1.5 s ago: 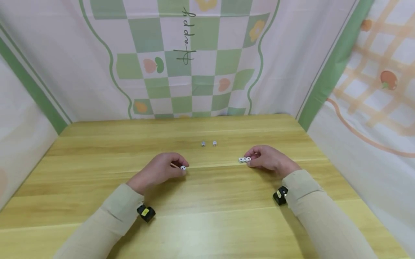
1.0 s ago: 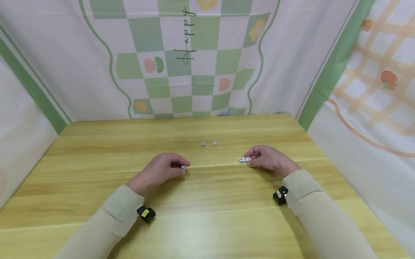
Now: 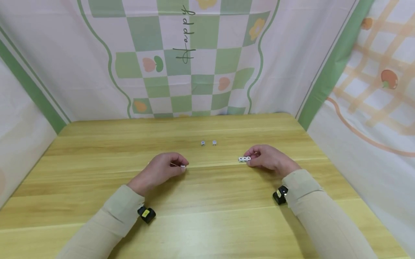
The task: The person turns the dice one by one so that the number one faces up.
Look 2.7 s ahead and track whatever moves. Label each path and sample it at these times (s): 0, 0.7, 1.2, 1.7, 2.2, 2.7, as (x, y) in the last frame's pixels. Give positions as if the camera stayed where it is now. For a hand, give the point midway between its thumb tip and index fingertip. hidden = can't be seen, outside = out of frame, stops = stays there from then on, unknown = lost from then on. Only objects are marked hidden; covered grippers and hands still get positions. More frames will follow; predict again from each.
small white die: (184, 167) (183, 167) (183, 167) (182, 168) (178, 167) (167, 164)
left hand: (195, 167) (195, 168) (195, 168) (193, 169) (190, 169) (180, 166)

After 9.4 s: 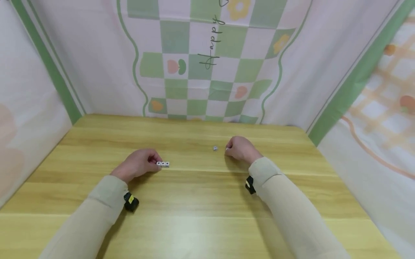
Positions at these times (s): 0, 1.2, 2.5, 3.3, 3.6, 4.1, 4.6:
small white die: (228, 150) (229, 160) (227, 163) (225, 162) (223, 162) (221, 163) (220, 162)
right hand: (237, 153) (236, 163) (234, 166) (232, 164) (230, 164) (227, 164) (227, 162)

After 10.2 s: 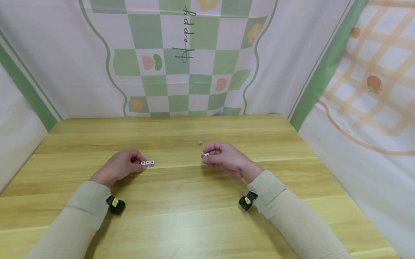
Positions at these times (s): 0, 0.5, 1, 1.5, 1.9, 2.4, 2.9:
small white die: (206, 155) (209, 153) (214, 149) (224, 142) (230, 140) (236, 141) (246, 145)
right hand: (212, 156) (215, 155) (221, 150) (230, 144) (236, 142) (244, 142) (252, 147)

